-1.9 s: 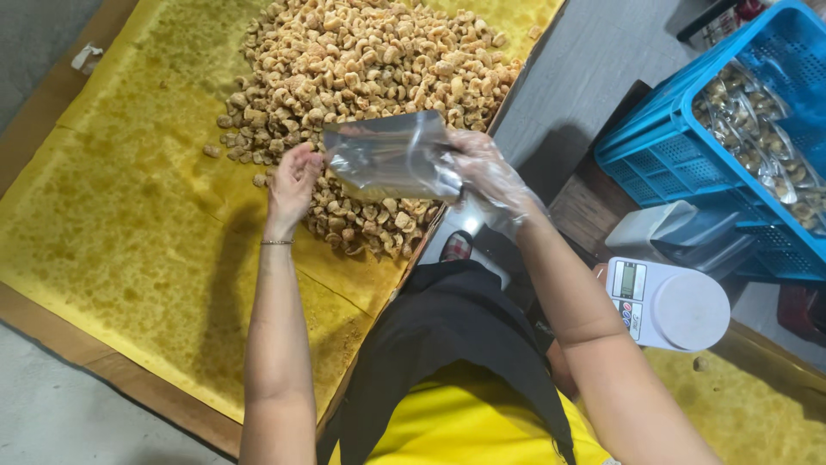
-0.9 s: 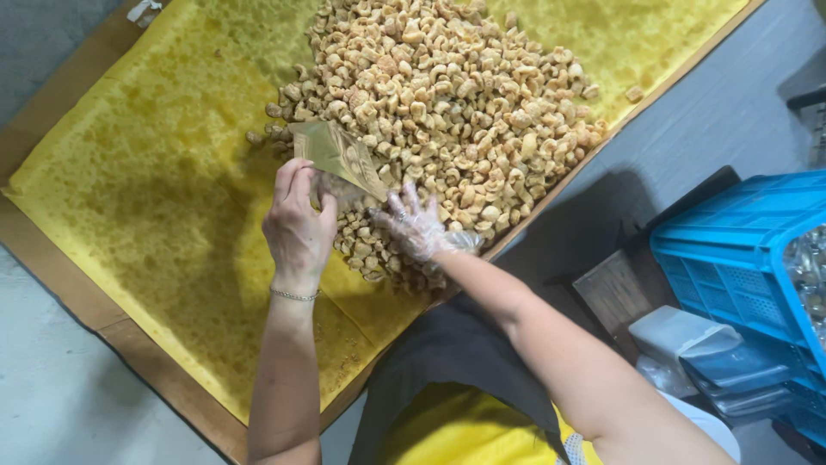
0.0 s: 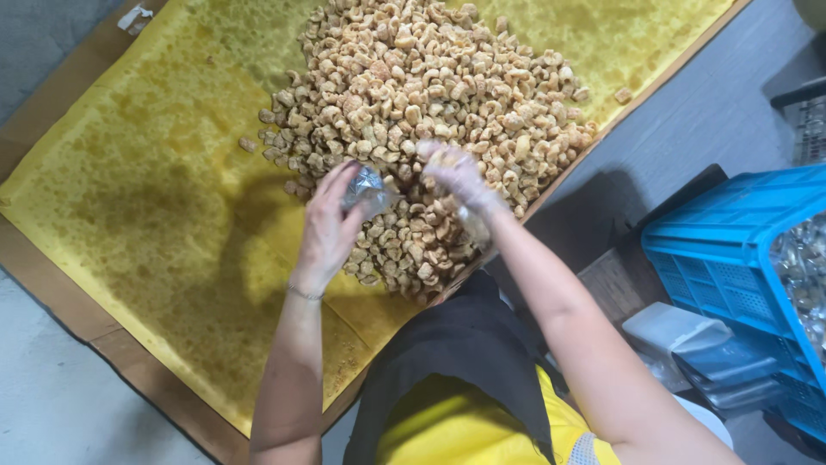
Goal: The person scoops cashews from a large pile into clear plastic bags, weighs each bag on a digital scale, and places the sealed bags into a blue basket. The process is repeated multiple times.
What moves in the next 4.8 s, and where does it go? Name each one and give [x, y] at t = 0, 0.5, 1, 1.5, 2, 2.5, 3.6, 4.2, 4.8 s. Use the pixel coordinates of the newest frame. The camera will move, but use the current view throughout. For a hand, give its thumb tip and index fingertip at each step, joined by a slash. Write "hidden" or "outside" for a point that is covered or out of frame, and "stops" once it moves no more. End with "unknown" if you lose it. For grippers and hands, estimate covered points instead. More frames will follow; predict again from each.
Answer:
clear plastic pouch with silver back: [365, 191] [457, 158] [459, 158] [402, 177] [387, 183] [385, 185] [450, 155] [407, 197] [407, 212]
left hand: [359, 203]/[354, 165] [467, 179]/[449, 143] [461, 181]/[446, 129] [391, 194]/[389, 154] [376, 198]/[373, 160] [374, 206]/[368, 162] [442, 175]/[438, 127] [396, 201]/[399, 164] [392, 229]/[397, 189]
right hand: [422, 171]/[422, 154] [514, 118]/[508, 101] [478, 105]/[486, 97] [458, 181]/[509, 151] [460, 190]/[464, 142] [449, 183]/[451, 157] [454, 135]/[452, 121] [505, 114]/[506, 83] [444, 179]/[446, 152]

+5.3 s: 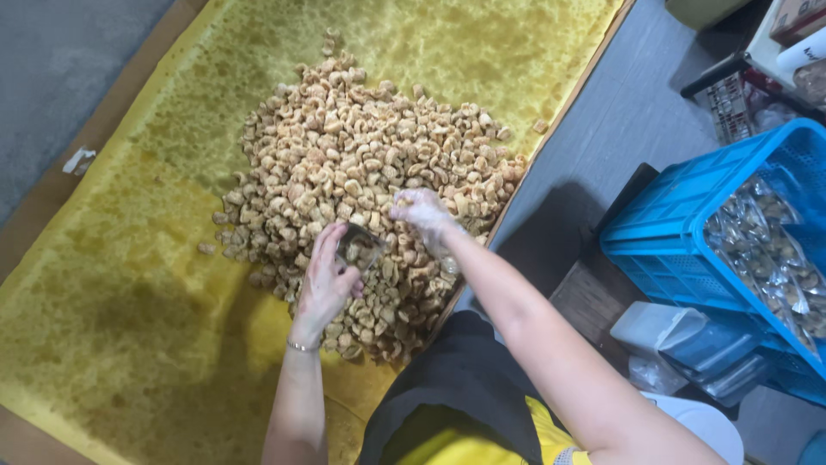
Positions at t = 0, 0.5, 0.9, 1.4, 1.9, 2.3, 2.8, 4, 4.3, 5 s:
clear plastic pouch with silver back: [360, 248] [376, 223] [376, 221] [363, 236] [334, 260] [341, 262] [349, 247] [348, 242] [332, 280] [346, 249]
left hand: [351, 274]/[342, 229] [378, 245]/[363, 200] [379, 241]/[367, 198] [345, 254]/[345, 214] [327, 286]/[320, 242] [329, 281]/[332, 240] [333, 264]/[336, 224] [332, 276]/[333, 230] [316, 294]/[318, 250] [328, 271]/[330, 229]
right hand: [390, 216]/[395, 200] [389, 197]/[375, 206] [378, 213]/[358, 208] [363, 231]/[354, 207] [405, 211]/[400, 185] [403, 217]/[397, 195] [406, 216]/[400, 207] [403, 169]/[401, 156] [398, 220]/[389, 205] [383, 212]/[381, 209]

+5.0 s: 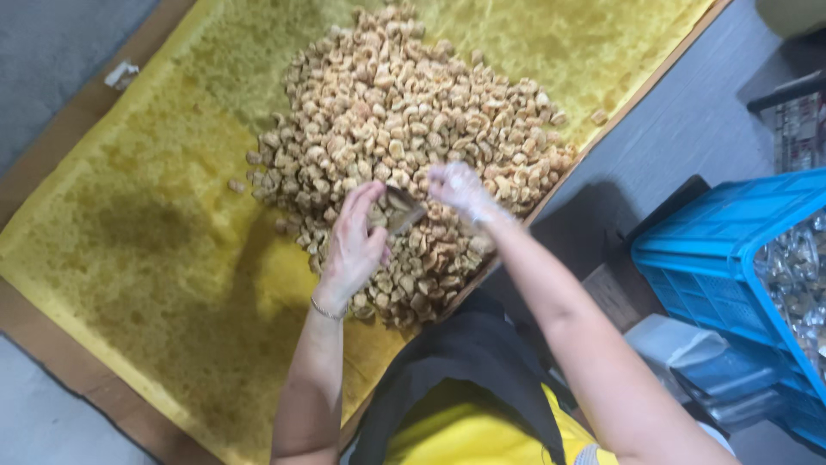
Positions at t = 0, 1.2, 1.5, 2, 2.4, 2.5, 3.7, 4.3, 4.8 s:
clear plastic pouch with silver back: [398, 212] [414, 209] [471, 238] outside outside outside outside outside outside
left hand: [377, 232]/[384, 190] [385, 230]/[403, 192] [448, 240]/[476, 212] outside outside outside outside outside outside
right hand: [431, 185]/[429, 182] [483, 182]/[479, 165] [578, 239]/[572, 225] outside outside outside outside outside outside

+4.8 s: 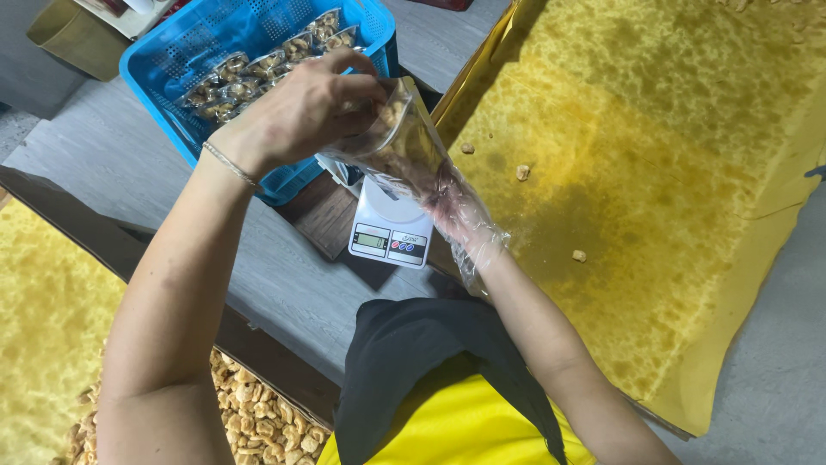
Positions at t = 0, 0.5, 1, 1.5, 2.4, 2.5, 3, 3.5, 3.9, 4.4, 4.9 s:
clear plastic pouch with silver back: [398, 142] [390, 140] [382, 152] [384, 274] [360, 308] [358, 309] [355, 322] [361, 303] [367, 306] [375, 301] [368, 307]
left hand: [380, 119]/[386, 101] [372, 95]/[367, 88] [370, 121]/[357, 116] [360, 221]/[355, 220] [329, 261]/[334, 250] [327, 260]/[324, 258] [323, 268]/[317, 271] [328, 249]/[325, 241] [345, 259]/[336, 252] [351, 250]/[340, 247] [355, 253]/[348, 248]
right hand: [445, 171]/[427, 143] [437, 176]/[424, 159] [417, 197]/[409, 189] [365, 214]/[358, 200] [331, 250]/[322, 240] [326, 251]/[324, 246] [325, 264]/[325, 263] [354, 237]/[343, 236] [358, 239]/[360, 243] [374, 238]/[361, 235] [360, 239]/[360, 237]

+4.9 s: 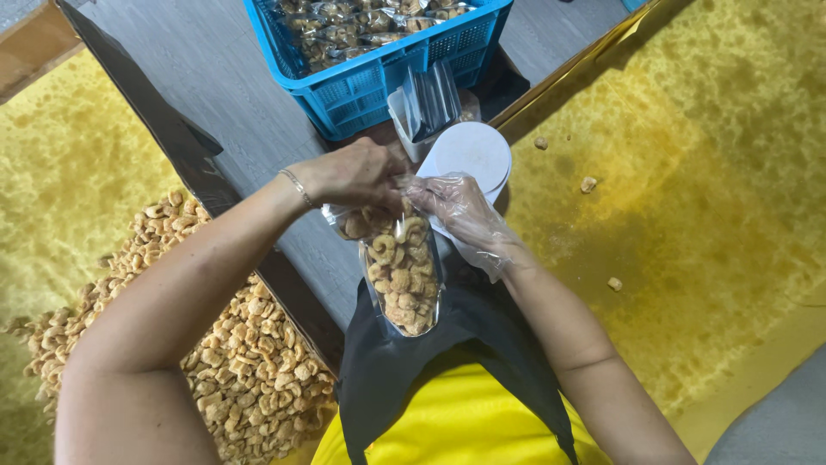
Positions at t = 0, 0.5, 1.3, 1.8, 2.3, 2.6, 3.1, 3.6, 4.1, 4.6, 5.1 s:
clear plastic pouch with silver back: [400, 265] [398, 261] [405, 248] [410, 135] outside outside outside outside outside outside hidden
clear plastic pouch with silver back: hidden hidden hidden hidden hidden hidden hidden hidden hidden [399, 90] [339, 97]
left hand: [401, 206]/[393, 197] [357, 213]/[351, 206] [351, 194]/[355, 168] [381, 100]/[398, 92] outside outside [371, 3]/outside outside [434, 107]/[417, 90] [400, 94]/[392, 103] [312, 104]/[298, 95]
right hand: [411, 193]/[408, 189] [404, 197]/[398, 187] [419, 193]/[407, 185] [487, 98]/[467, 106] [470, 36]/[460, 42] [461, 45]/[452, 50] [480, 74]/[471, 83] [508, 26]/[496, 41] [514, 56]/[508, 55] [513, 73]/[501, 73] [456, 65]/[446, 64]

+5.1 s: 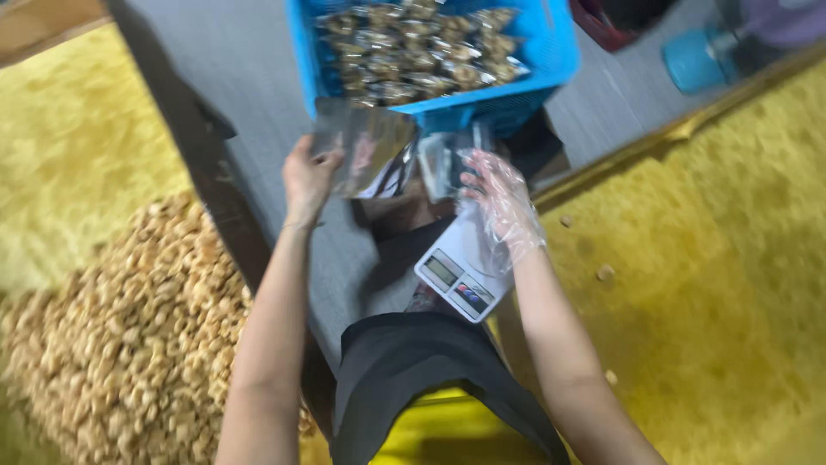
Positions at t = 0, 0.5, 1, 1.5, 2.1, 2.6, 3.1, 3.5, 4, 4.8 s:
clear plastic pouch with silver back: [365, 152] [149, 289] [163, 362] [253, 378] [150, 393] [123, 377] [130, 328] [136, 343] [99, 343] [143, 374]
clear plastic pouch with silver back: [348, 139] [52, 313] [37, 423] outside stops
left hand: [337, 154]/[326, 141] [188, 318]/[185, 311] [183, 350]/[196, 347] [221, 353]/[232, 361] [128, 398]/[130, 379] [176, 343]/[179, 348] [176, 339]/[161, 327] [187, 337]/[144, 328] [151, 349]/[94, 353] [103, 400]/[102, 392]
right hand: [485, 161]/[477, 153] [342, 232]/[335, 232] [201, 313]/[164, 303] [203, 352]/[150, 349] [104, 401]/[107, 383] [147, 358]/[149, 352] [157, 339]/[165, 330] [141, 337]/[142, 314] [131, 364]/[90, 341] [154, 365]/[140, 364]

